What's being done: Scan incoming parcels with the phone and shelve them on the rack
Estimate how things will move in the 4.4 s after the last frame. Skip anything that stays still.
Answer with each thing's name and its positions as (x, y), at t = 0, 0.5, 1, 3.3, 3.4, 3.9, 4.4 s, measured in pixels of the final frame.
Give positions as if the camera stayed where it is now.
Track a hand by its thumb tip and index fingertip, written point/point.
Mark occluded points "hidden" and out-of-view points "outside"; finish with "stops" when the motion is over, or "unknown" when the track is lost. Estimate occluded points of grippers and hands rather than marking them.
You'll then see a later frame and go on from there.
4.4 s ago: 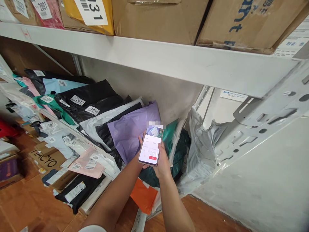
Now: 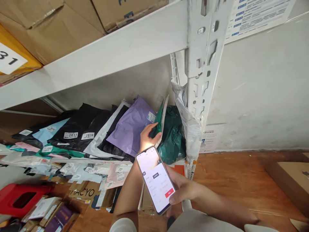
smartphone: (155, 180) (151, 178) (142, 172) (146, 187) (152, 184) (152, 140) (150, 118)
flat green mailer: (158, 120) (145, 121) (142, 126) (141, 155) stops
white padded mailer: (163, 119) (163, 119) (163, 119) (142, 126) (138, 128) (139, 126) (141, 127)
left hand: (160, 132)/(157, 124) (147, 138)/(149, 135) (130, 145)/(124, 136) (132, 137)/(131, 127) (125, 137)/(123, 130) (134, 137)/(131, 132) (134, 137)/(131, 132)
right hand: (173, 211)/(152, 165) (170, 209)/(147, 167) (151, 192)/(140, 161) (169, 226)/(144, 172) (172, 216)/(148, 171) (154, 141)/(152, 134) (154, 116)/(152, 115)

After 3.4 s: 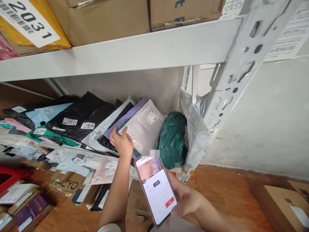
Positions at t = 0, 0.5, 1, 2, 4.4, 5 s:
smartphone: (156, 188) (157, 142) (158, 120) (157, 120) (169, 144) (170, 143)
bulky dark green parcel: (172, 140) (172, 140) (172, 140) (172, 140) (169, 134) (169, 134)
left hand: (129, 134)/(129, 126) (137, 136)/(134, 130) (137, 136)/(135, 129) (137, 136)/(133, 130) (156, 137)/(156, 138) (156, 137)/(156, 137)
right hand: (177, 225)/(152, 173) (161, 143)/(157, 136) (163, 119)/(161, 117) (162, 120)/(158, 118) (170, 151)/(173, 134) (171, 149)/(174, 133)

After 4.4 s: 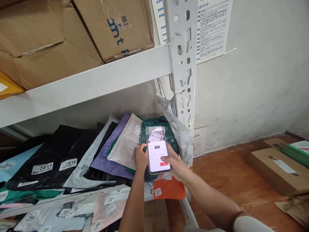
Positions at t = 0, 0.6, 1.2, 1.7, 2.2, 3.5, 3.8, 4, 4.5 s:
smartphone: (158, 151) (158, 150) (158, 151) (159, 151) (159, 151) (160, 154) (161, 156) (161, 158) (155, 181)
right hand: (160, 159)/(160, 140) (160, 156)/(160, 139) (156, 165)/(159, 142) (157, 164)/(160, 141) (158, 165)/(160, 143) (165, 172)/(163, 143) (165, 173)/(161, 147) (164, 174)/(161, 146) (163, 172)/(154, 170)

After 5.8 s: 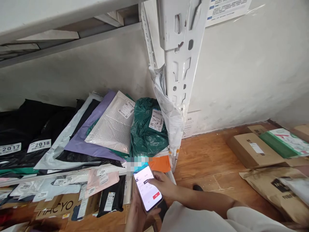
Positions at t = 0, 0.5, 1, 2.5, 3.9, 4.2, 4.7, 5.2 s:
smartphone: (147, 186) (148, 185) (148, 183) (148, 194) (154, 192) (152, 189) (136, 202) (118, 217)
right hand: (148, 182)/(145, 182) (150, 183)/(147, 180) (150, 183)/(147, 179) (157, 199)/(148, 193) (169, 186)/(145, 191) (167, 184)/(147, 190) (142, 192)/(136, 199) (119, 217)/(118, 212)

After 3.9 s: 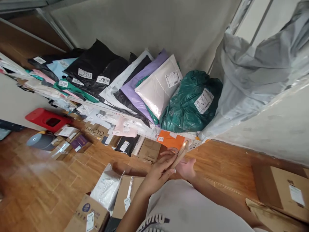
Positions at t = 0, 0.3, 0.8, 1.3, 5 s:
smartphone: (180, 155) (177, 153) (155, 154) (141, 155) outside
left hand: (174, 170)/(176, 154) (170, 164)/(174, 152) (149, 157)/(154, 150) unknown
right hand: (196, 159)/(169, 151) (193, 157)/(168, 151) (162, 151)/(154, 153) (142, 155)/(141, 152) outside

